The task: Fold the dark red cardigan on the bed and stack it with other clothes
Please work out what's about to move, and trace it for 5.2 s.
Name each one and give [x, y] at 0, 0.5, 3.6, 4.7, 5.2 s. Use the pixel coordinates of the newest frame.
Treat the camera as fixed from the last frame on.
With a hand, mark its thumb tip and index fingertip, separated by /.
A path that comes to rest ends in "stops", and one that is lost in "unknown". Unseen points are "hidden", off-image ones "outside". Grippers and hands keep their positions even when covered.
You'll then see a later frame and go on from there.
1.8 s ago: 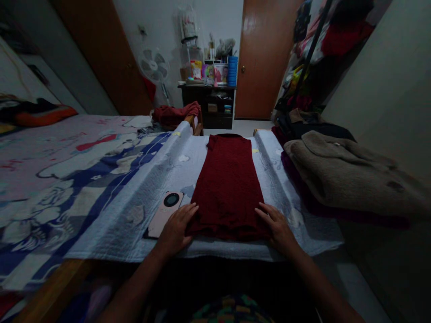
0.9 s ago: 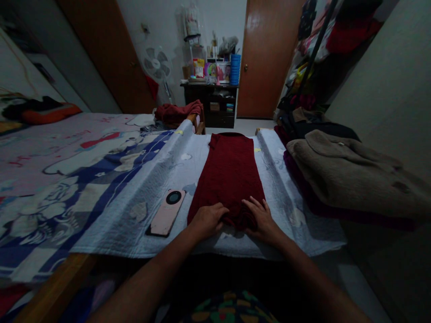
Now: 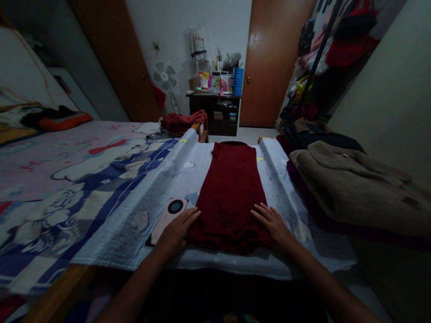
dark red cardigan: [232, 195] [233, 194] [235, 160] stops
left hand: [184, 234]/[201, 212] [198, 233]/[209, 208] [222, 142]/[219, 133] [236, 151]/[229, 147] [231, 151]/[228, 145]
right hand: [258, 231]/[251, 212] [253, 236]/[244, 223] unknown

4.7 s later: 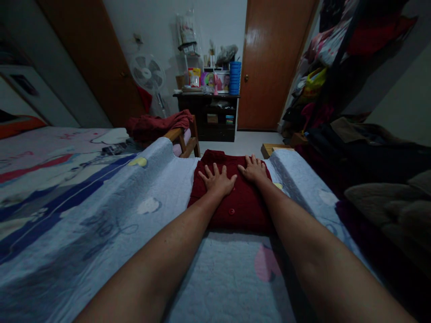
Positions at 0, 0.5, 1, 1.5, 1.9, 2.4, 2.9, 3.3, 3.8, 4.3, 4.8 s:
dark red cardigan: [232, 192] [233, 191] [233, 191] [233, 191] [232, 191] [233, 189] [234, 215] outside outside outside outside
left hand: [235, 175]/[225, 166] [228, 175]/[222, 163] [211, 185]/[199, 169] [209, 188]/[208, 186] [206, 193]/[208, 182] [205, 192]/[207, 172] [196, 214]/[197, 180] outside/[167, 242] outside [184, 286]/[182, 263] [174, 285]/[166, 241]
right hand: [239, 165]/[247, 155] [234, 176]/[238, 166] [260, 177]/[268, 170] unknown

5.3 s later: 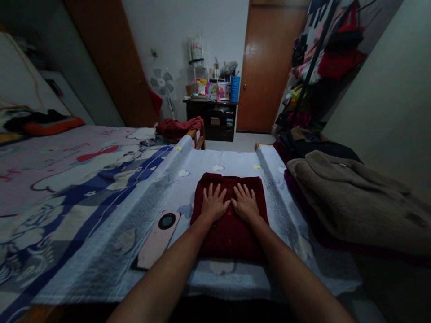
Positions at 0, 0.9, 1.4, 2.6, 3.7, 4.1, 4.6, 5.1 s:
left hand: [230, 202]/[229, 191] [230, 202]/[226, 190] [224, 198]/[224, 186] [224, 214]/[222, 201] [227, 216]/[222, 202] [227, 219]/[229, 210] [228, 222]/[225, 207] [228, 220]/[224, 206]
right hand: [232, 200]/[234, 188] [240, 188]/[246, 177] [232, 202]/[233, 188] [226, 210]/[225, 198] [241, 207]/[242, 195] [235, 218]/[232, 205] [232, 221]/[233, 207] [237, 210]/[237, 199]

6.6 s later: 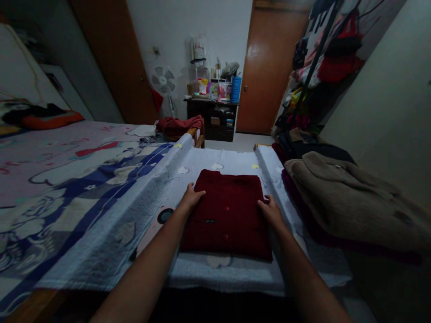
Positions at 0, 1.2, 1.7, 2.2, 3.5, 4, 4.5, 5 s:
dark red cardigan: [228, 214] [229, 211] [236, 178] [237, 148] [230, 207] [227, 210] [226, 209] [226, 214]
left hand: [204, 192]/[194, 183] [210, 187]/[211, 181] [214, 162]/[214, 153] [218, 141]/[214, 135] [197, 225]/[196, 217] [204, 227]/[211, 220] [210, 241]/[211, 238] [210, 243]/[207, 251]
right hand: [258, 200]/[262, 195] [250, 192]/[249, 190] [261, 169]/[260, 162] [259, 150]/[261, 141] [262, 231]/[269, 213] [257, 238]/[246, 218] [234, 240]/[233, 219] [240, 235]/[240, 221]

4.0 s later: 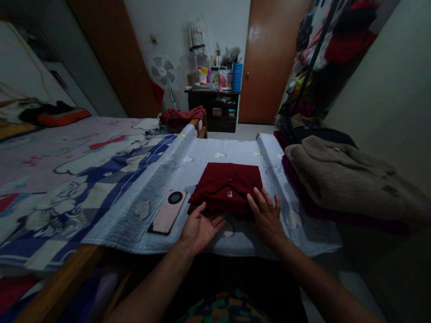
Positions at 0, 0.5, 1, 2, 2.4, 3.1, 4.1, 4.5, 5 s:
left hand: [209, 203]/[215, 198] [215, 214]/[215, 212] [214, 215]/[212, 222] [226, 193]/[225, 184] [231, 201]/[230, 188] [233, 178]/[232, 168] unknown
right hand: [256, 213]/[246, 195] [235, 214]/[234, 197] [241, 210]/[241, 199] [242, 189]/[241, 184] [236, 195]/[237, 184] [232, 174]/[234, 168] [238, 171]/[250, 167] [232, 172]/[234, 166] [232, 172]/[233, 166]

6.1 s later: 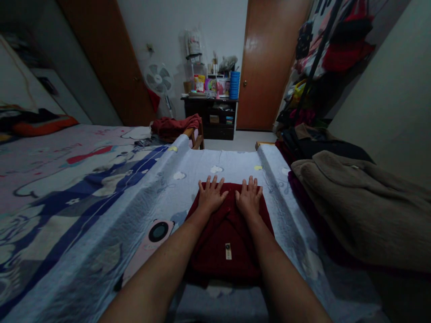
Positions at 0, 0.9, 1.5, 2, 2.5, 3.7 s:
left hand: [227, 192]/[223, 180] [229, 195]/[227, 184] [230, 195]/[226, 182] [229, 197]/[231, 186] [230, 196]/[230, 185] [230, 195]/[227, 184]
right hand: [237, 192]/[244, 181] [233, 192]/[240, 185] [235, 192]/[248, 185] [233, 195]/[230, 186] [233, 194]/[235, 185] [244, 207]/[252, 195]

